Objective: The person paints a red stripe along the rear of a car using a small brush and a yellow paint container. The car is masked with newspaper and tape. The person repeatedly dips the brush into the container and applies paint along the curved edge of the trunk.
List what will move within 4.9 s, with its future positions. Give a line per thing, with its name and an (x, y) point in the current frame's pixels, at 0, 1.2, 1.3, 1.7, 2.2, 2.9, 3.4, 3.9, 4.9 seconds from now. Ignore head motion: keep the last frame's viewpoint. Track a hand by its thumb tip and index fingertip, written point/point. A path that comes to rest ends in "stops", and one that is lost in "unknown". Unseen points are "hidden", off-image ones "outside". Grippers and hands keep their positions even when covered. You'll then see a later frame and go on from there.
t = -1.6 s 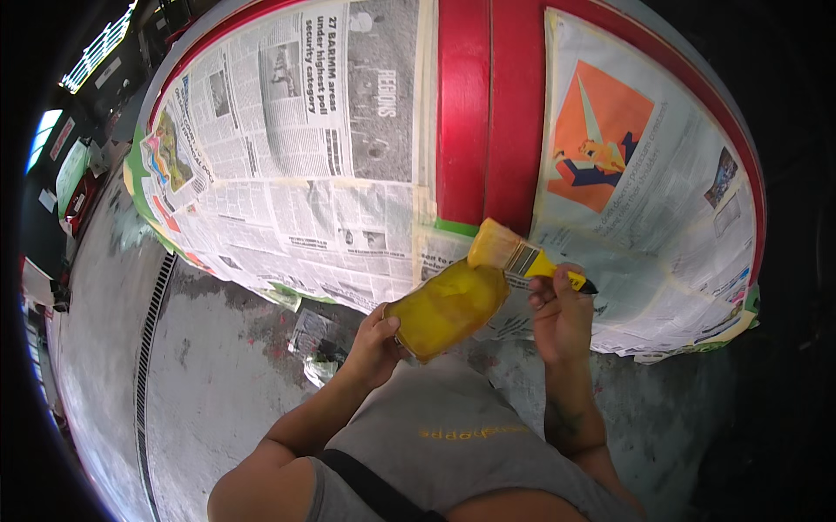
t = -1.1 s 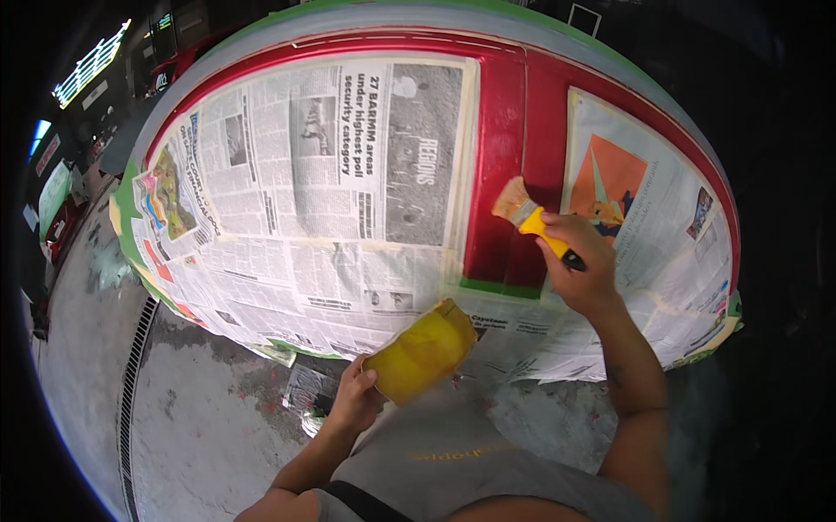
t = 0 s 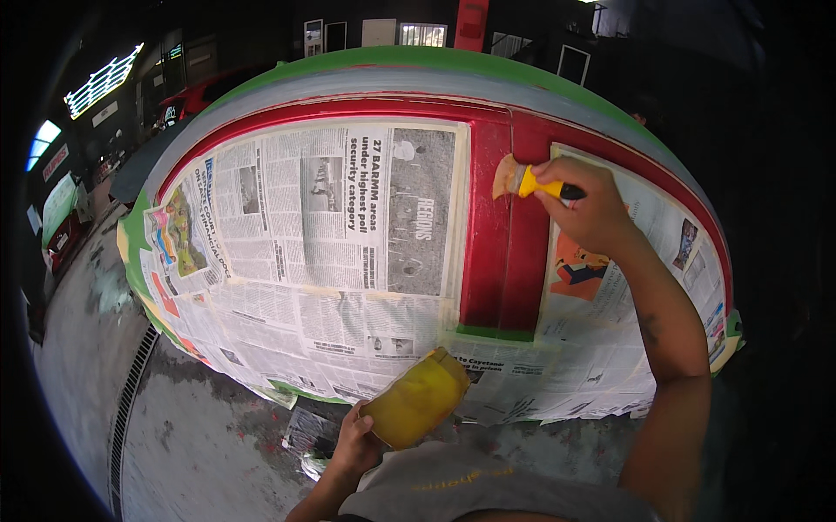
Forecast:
yellow-handled paintbrush: (532, 181) (474, 193) (476, 207) (491, 222) (491, 294) (521, 248) (476, 352) (485, 318) (478, 395)
yellow plastic paint container: (415, 399) (410, 403) (410, 402) (407, 400) (401, 399) (388, 399) (380, 393) (391, 394) (424, 404)
left hand: (368, 416)/(383, 402) (362, 419)/(382, 403) (359, 418)/(377, 403) (356, 416)/(377, 403) (351, 414)/(368, 400) (340, 415)/(365, 401) (329, 406)/(355, 390) (339, 405)/(365, 388) (384, 412)/(397, 401)
right hand: (539, 192)/(538, 175) (482, 200)/(482, 190) (486, 213)/(483, 201) (505, 240)/(499, 226) (509, 310)/(494, 303) (527, 271)/(534, 257) (475, 373)/(479, 363) (486, 326)/(500, 318) (488, 390)/(491, 389)

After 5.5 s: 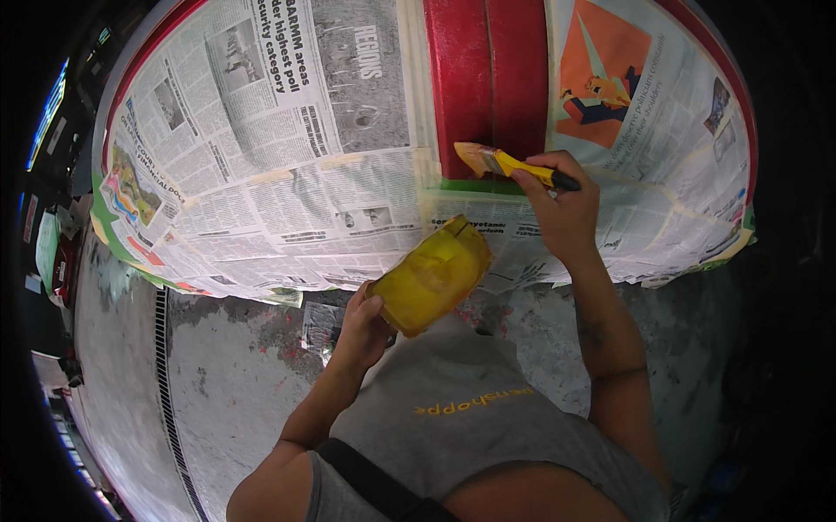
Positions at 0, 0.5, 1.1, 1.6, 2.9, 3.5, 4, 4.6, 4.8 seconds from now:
yellow-handled paintbrush: (511, 166) (499, 169) (506, 185) (487, 226) (566, 204) (494, 286) (565, 176) (539, 153) (485, 143)
yellow plastic paint container: (430, 278) (402, 286) (396, 282) (391, 282) (406, 283) (443, 290) (438, 277) (411, 287) (409, 282)
left hand: (376, 296)/(394, 279) (350, 309)/(368, 292) (342, 304)/(362, 286) (338, 306)/(360, 287) (349, 303)/(372, 282) (396, 301)/(405, 285) (384, 294)/(402, 272) (359, 307)/(382, 284) (354, 306)/(381, 280)
right hand: (520, 173)/(529, 162) (505, 191)/(512, 171) (510, 218)/(515, 206) (489, 249)/(493, 238) (564, 222)/(576, 211) (494, 298)/(503, 285) (569, 191)/(579, 184) (537, 184)/(547, 170) (492, 163)/(494, 141)

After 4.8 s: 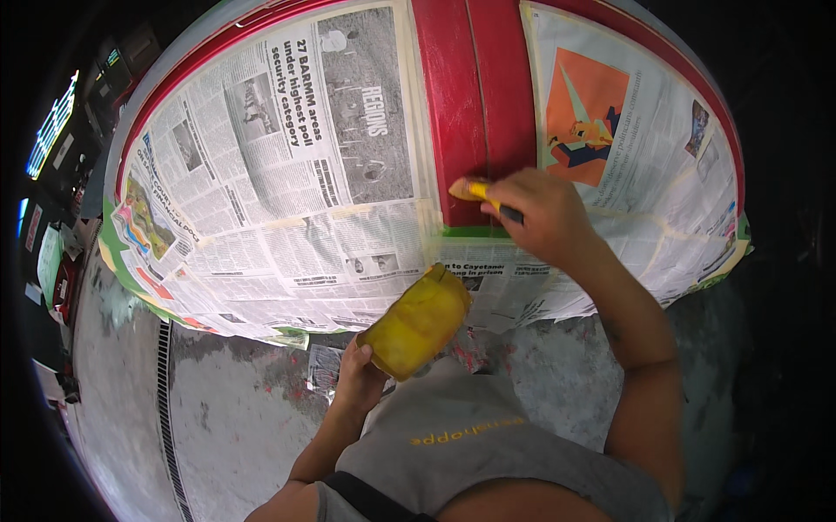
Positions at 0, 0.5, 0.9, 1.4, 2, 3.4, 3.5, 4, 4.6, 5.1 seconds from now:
yellow-handled paintbrush: (481, 193) (483, 176) (438, 297) (495, 242) (477, 204) (466, 238) (477, 237) (465, 211) (449, 118) (441, 56)
yellow plastic paint container: (415, 322) (399, 318) (409, 307) (408, 298) (408, 296) (398, 307) (396, 308) (396, 303) (388, 301) (375, 303)
left hand: (365, 345)/(389, 321) (351, 343)/(373, 322) (368, 329)/(374, 315) (368, 319)/(378, 309) (369, 317)/(378, 309) (353, 331)/(368, 319) (352, 331)/(367, 319) (351, 327)/(367, 315) (341, 328)/(359, 313) (328, 331)/(349, 315)
right hand: (487, 211)/(489, 191) (504, 198)/(495, 185) (457, 312)/(449, 294) (524, 233)/(523, 233) (508, 223)/(494, 217) (491, 269)/(476, 263) (494, 271)/(477, 261) (490, 249)/(474, 244) (475, 145)/(454, 133) (463, 60)/(448, 38)

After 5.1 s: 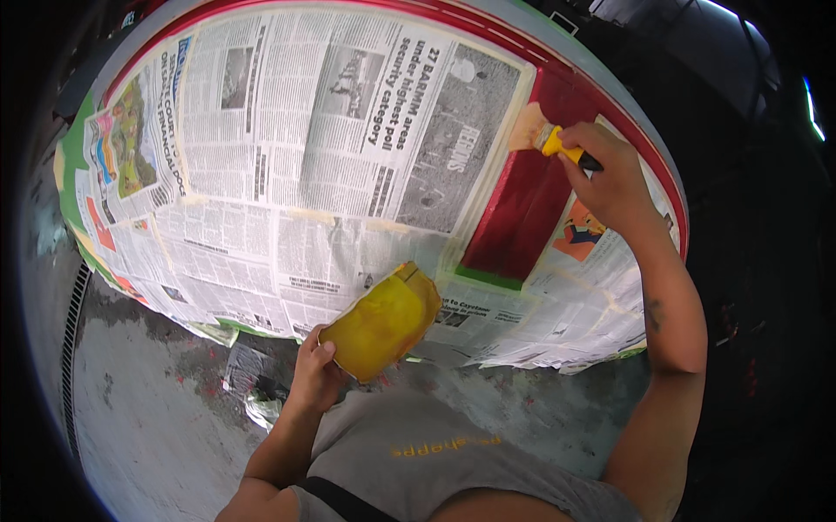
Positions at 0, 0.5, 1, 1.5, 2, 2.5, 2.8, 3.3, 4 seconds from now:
yellow-handled paintbrush: (554, 141) (598, 83) (580, 143) (556, 243) (433, 360) (441, 379) (439, 397) (465, 371) (491, 292)
yellow plastic paint container: (381, 322) (381, 324) (389, 331) (389, 326) (387, 346) (405, 366) (404, 381) (403, 366) (337, 307)
left hand: (331, 343)/(344, 329) (330, 345)/(355, 320) (341, 351)/(362, 320) (343, 347)/(360, 316) (343, 351)/(352, 336) (372, 369)/(375, 353) (374, 386)/(374, 375) (363, 368)/(371, 354) (273, 284)/(321, 284)
right hand: (566, 152)/(569, 133) (603, 97)/(610, 87) (585, 149)/(599, 143) (544, 270)/(564, 271) (432, 385)/(446, 363) (435, 393)/(443, 376) (431, 411)/(437, 395) (489, 376)/(487, 375) (503, 337)/(504, 331)

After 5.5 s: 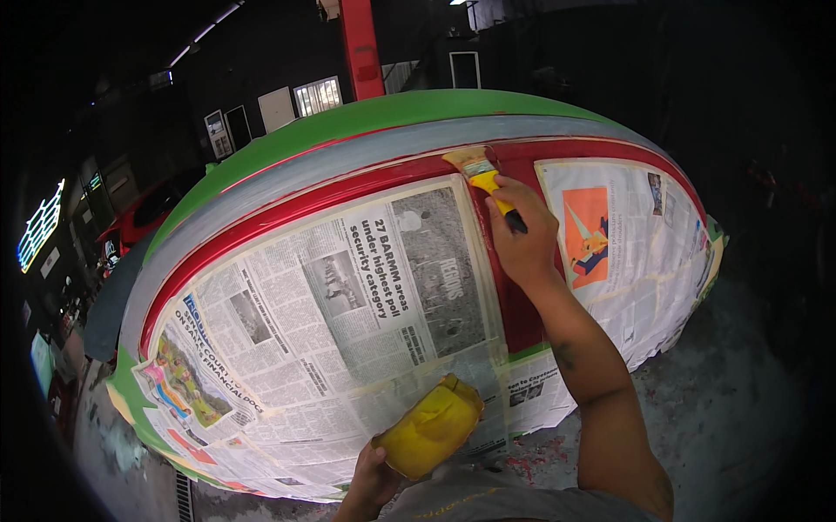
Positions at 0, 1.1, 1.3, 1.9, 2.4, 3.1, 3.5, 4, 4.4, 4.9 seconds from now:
yellow-handled paintbrush: (486, 183) (384, 207) (425, 186) (411, 216) (480, 200) (403, 207) (347, 211) (371, 227) (394, 224) (474, 199)
yellow plastic paint container: (430, 428) (405, 434) (400, 436) (399, 435) (395, 435) (382, 439) stops
left hand: (380, 448)/(406, 423) (356, 453)/(382, 431) (351, 453)/(379, 432) (349, 452)/(376, 429) (345, 452)/(377, 429) (335, 458)/(366, 435) (333, 457)/(365, 434) (326, 455)/(359, 434) (329, 456)/(361, 431) (335, 453)/(364, 428)
right hand: (489, 202)/(497, 191) (396, 236)/(394, 223) (433, 213)/(436, 201) (419, 245)/(421, 234) (482, 224)/(488, 215) (411, 227)/(415, 216) (355, 234)/(354, 222) (391, 248)/(392, 240) (410, 246)/(413, 238) (474, 220)/(481, 212)

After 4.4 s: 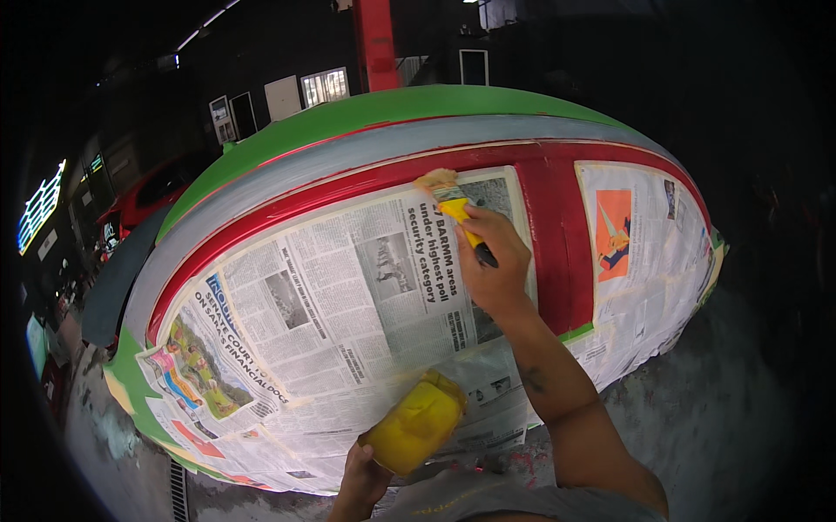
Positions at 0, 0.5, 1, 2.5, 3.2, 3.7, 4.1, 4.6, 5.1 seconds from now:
yellow-handled paintbrush: (455, 209) (527, 191) (552, 186) (437, 395) (480, 381) (488, 272) (364, 225) (389, 206) (319, 226)
yellow plastic paint container: (415, 423) (419, 420) (425, 419) (405, 422) (417, 424) (411, 423) (393, 427) stops
left hand: (367, 447)/(393, 420) (373, 443)/(397, 417) (377, 441)/(399, 415) (358, 441)/(368, 425) (369, 439)/(384, 427) (360, 442)/(384, 419) (340, 446)/(370, 427) stops
right hand: (467, 231)/(474, 223) (525, 211)/(534, 204) (552, 200)/(561, 194) (456, 402)/(452, 385) (506, 370)/(507, 370) (519, 300)/(519, 295) (379, 253)/(373, 243) (391, 236)/(391, 226) (333, 252)/(327, 244)

